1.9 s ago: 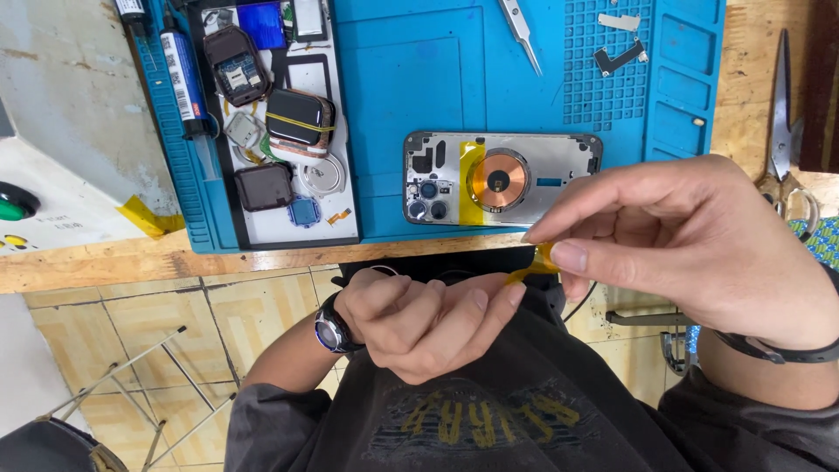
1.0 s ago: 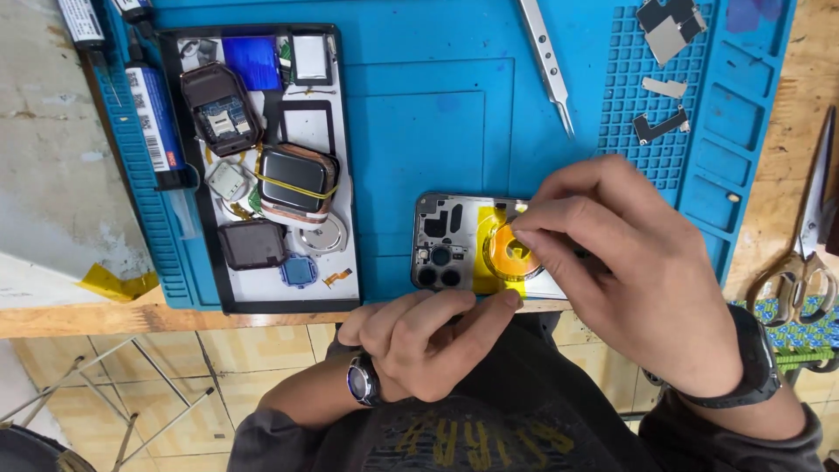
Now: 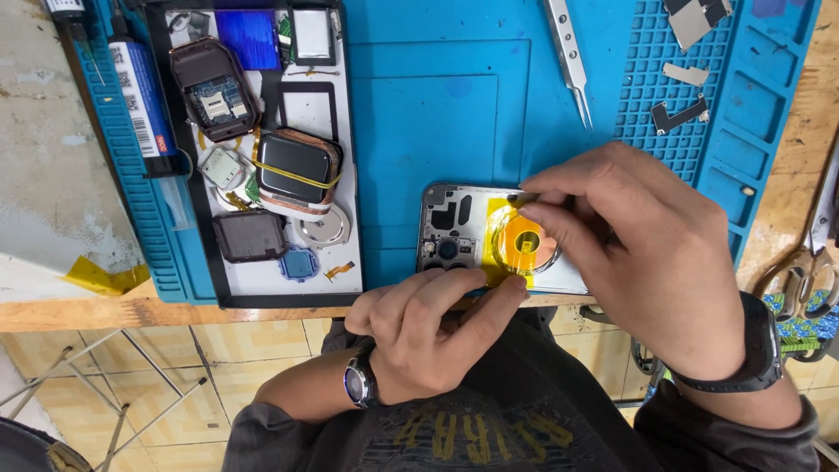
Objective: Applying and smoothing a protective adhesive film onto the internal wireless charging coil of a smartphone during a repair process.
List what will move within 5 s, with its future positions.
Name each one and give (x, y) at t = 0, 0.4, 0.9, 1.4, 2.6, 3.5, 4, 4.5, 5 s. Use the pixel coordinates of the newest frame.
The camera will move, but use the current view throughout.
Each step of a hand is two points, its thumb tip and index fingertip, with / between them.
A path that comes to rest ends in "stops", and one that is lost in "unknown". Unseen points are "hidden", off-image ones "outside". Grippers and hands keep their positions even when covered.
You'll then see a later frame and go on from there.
left hand: (517, 284)/(521, 280) (513, 283)/(522, 281) (513, 287)/(524, 282) (519, 286)/(520, 283) (505, 310)/(517, 294) (529, 297)/(491, 313) (528, 303)/(507, 290) (518, 369)/(496, 360) (345, 329)/(294, 301)
right hand: (522, 209)/(531, 196) (523, 208)/(535, 191) (540, 195)/(550, 173) (542, 246)/(573, 182) (596, 229)/(522, 226) (599, 273)/(524, 284) (550, 304)/(534, 280) (580, 371)/(537, 343) (363, 314)/(372, 296)

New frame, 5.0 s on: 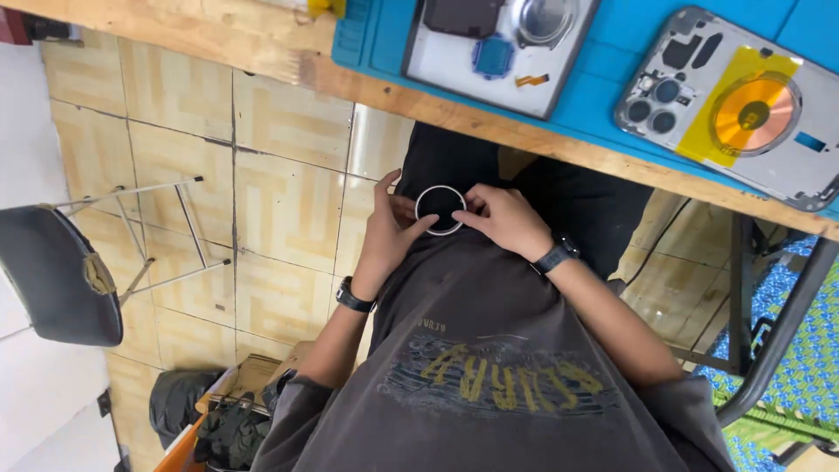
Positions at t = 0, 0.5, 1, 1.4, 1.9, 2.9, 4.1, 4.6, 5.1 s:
amber tape roll: (440, 210) (489, 241) (511, 250) (539, 241) (549, 260) (581, 264) (564, 264) (573, 247) (572, 238)
left hand: (434, 218)/(395, 173) (481, 286)/(477, 206) (500, 286)/(514, 250) (523, 279)/(547, 263) (508, 273)/(535, 246) (564, 246)/(575, 241) (548, 249)/(546, 249) (563, 224)/(561, 221) (564, 210)/(565, 211)
right hand: (455, 211)/(465, 201) (523, 213)/(507, 192) (548, 225)/(530, 199) (571, 219)/(551, 217) (596, 227)/(585, 210) (610, 234)/(607, 224) (581, 239)/(587, 223) (591, 224)/(591, 223) (594, 218)/(597, 221)

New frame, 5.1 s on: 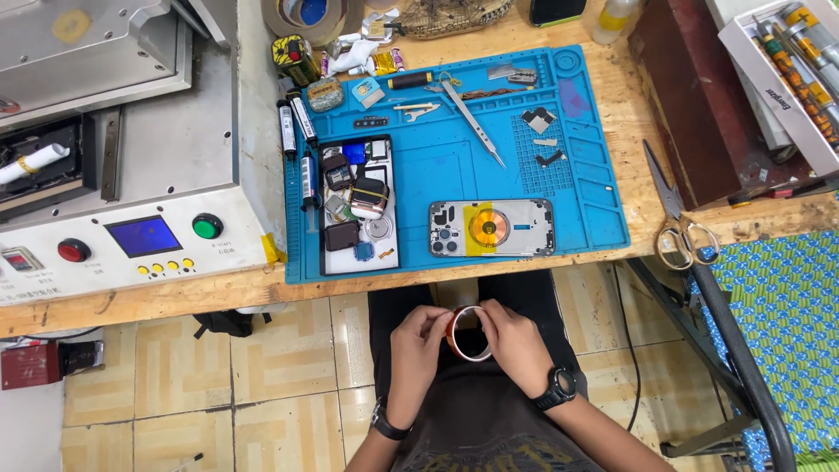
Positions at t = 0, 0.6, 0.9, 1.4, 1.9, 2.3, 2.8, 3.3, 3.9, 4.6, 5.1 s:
yellow tape strip: hidden hidden hidden hidden hidden hidden hidden hidden hidden (430, 328) (380, 331)
amber tape roll: (469, 333) (454, 334) (446, 353) (447, 375) (445, 392) (445, 394) (452, 389) (454, 388) (453, 384) (440, 384) (415, 371)
gold-handled scissors: (676, 215) (676, 215) (676, 215) (676, 215) (670, 211) (674, 217) (682, 253) (541, 377) (526, 367) (551, 356) (657, 223)
left hand: (448, 315)/(452, 316) (417, 299)/(419, 299) (426, 302)/(424, 300) (428, 314)/(427, 312) (437, 329)/(438, 326) (438, 325)/(438, 325) (465, 323)/(464, 321) (461, 320)/(458, 318) (458, 317)/(454, 316) (421, 321)/(420, 323) (370, 327)/(375, 333)
right hand: (478, 315)/(484, 317) (467, 343)/(461, 337) (452, 340)/(453, 330) (455, 364)/(473, 370) (677, 230)/(675, 224) (669, 241)/(681, 220) (692, 280)/(689, 255) (562, 404)/(542, 378) (543, 389)/(531, 372) (580, 375)/(554, 357) (663, 241)/(668, 220)

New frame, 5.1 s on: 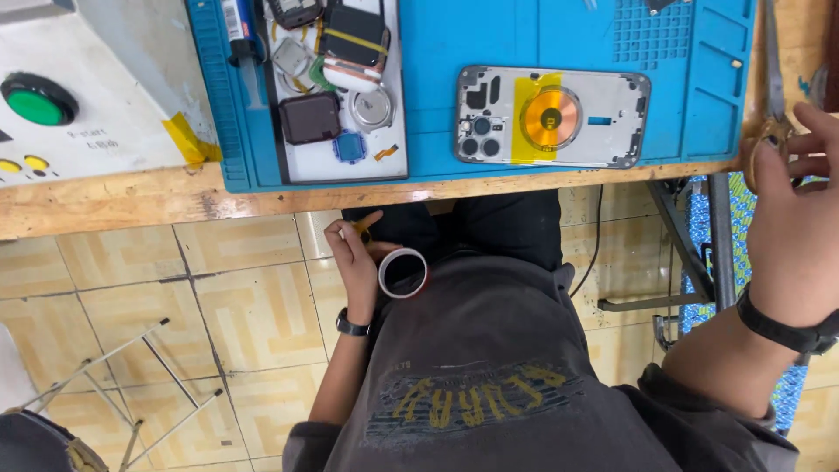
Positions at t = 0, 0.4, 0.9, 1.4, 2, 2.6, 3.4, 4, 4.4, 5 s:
yellow tape strip: (362, 232) (369, 242) (384, 261) (505, 229) (578, 247) (590, 150) (568, 114) stops
amber tape roll: (402, 273) (408, 257) (408, 257) (408, 257) (408, 257) hidden hidden hidden hidden hidden
gold-handled scissors: (775, 118) (772, 113) (769, 106) (765, 98) stops
left hand: (349, 228)/(355, 234) (346, 219)/(349, 212) (377, 253)/(376, 251) (488, 291)/(461, 278) (545, 256)/(563, 267) (578, 181)/(591, 176) (554, 143)/(569, 130) stops

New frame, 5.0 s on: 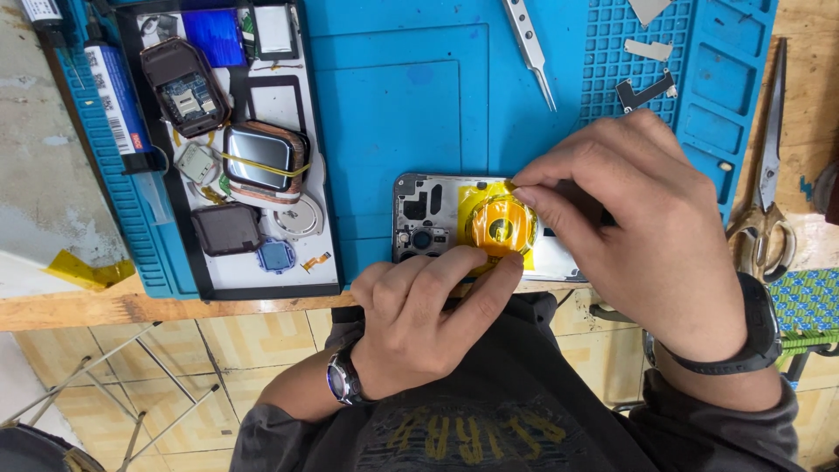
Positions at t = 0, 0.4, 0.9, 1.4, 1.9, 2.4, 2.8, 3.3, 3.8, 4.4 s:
left hand: (507, 266)/(517, 261) (510, 266)/(517, 260) (512, 267)/(516, 261) (510, 269)/(516, 265) (518, 286)/(514, 271) (502, 297)/(510, 287) (508, 295)/(503, 293) (507, 287)/(512, 278) (506, 321)/(519, 314) (346, 333)/(327, 303)
right hand: (515, 189)/(523, 186) (510, 193)/(523, 186) (517, 193)/(540, 157) (599, 205)/(519, 182) (595, 206)/(517, 183) (587, 219)/(510, 202) (574, 260)/(506, 258) (596, 255)/(519, 243) (576, 290)/(532, 263) (381, 299)/(379, 284)

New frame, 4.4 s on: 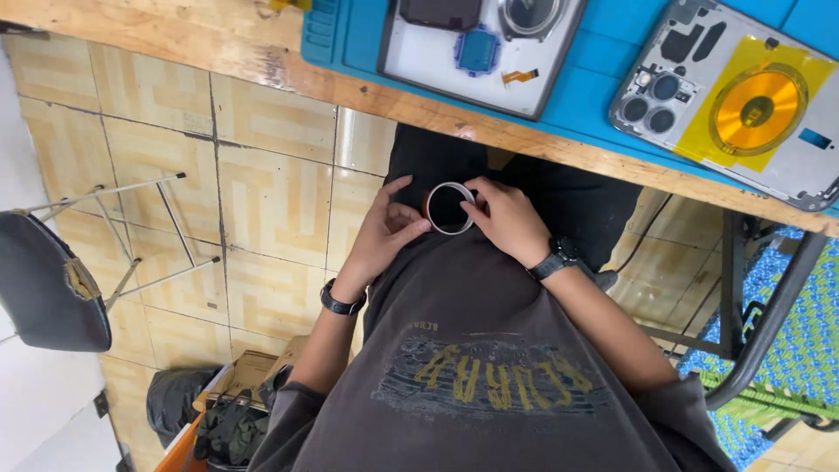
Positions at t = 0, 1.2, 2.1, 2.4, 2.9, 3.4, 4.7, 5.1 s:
short yellow tape piece: hidden hidden hidden hidden hidden hidden (448, 247) (416, 293)
amber tape roll: (450, 208) (457, 207) (483, 228) (506, 241) (495, 247) (505, 267) (446, 286) (481, 346)
gold-handled scissors: outside outside outside outside (596, 276) (583, 274) hidden hidden
left hand: (426, 217)/(410, 183) (447, 177)/(451, 177) (483, 180)/(487, 176) (508, 186)/(512, 181) (514, 199)/(521, 191) (534, 222)/(546, 218) (436, 220)/(438, 234) (405, 251)/(434, 277)
right hand: (466, 200)/(466, 184) (455, 245)/(450, 229) outside outside (605, 331)/(601, 284) (607, 313)/(598, 297) unknown

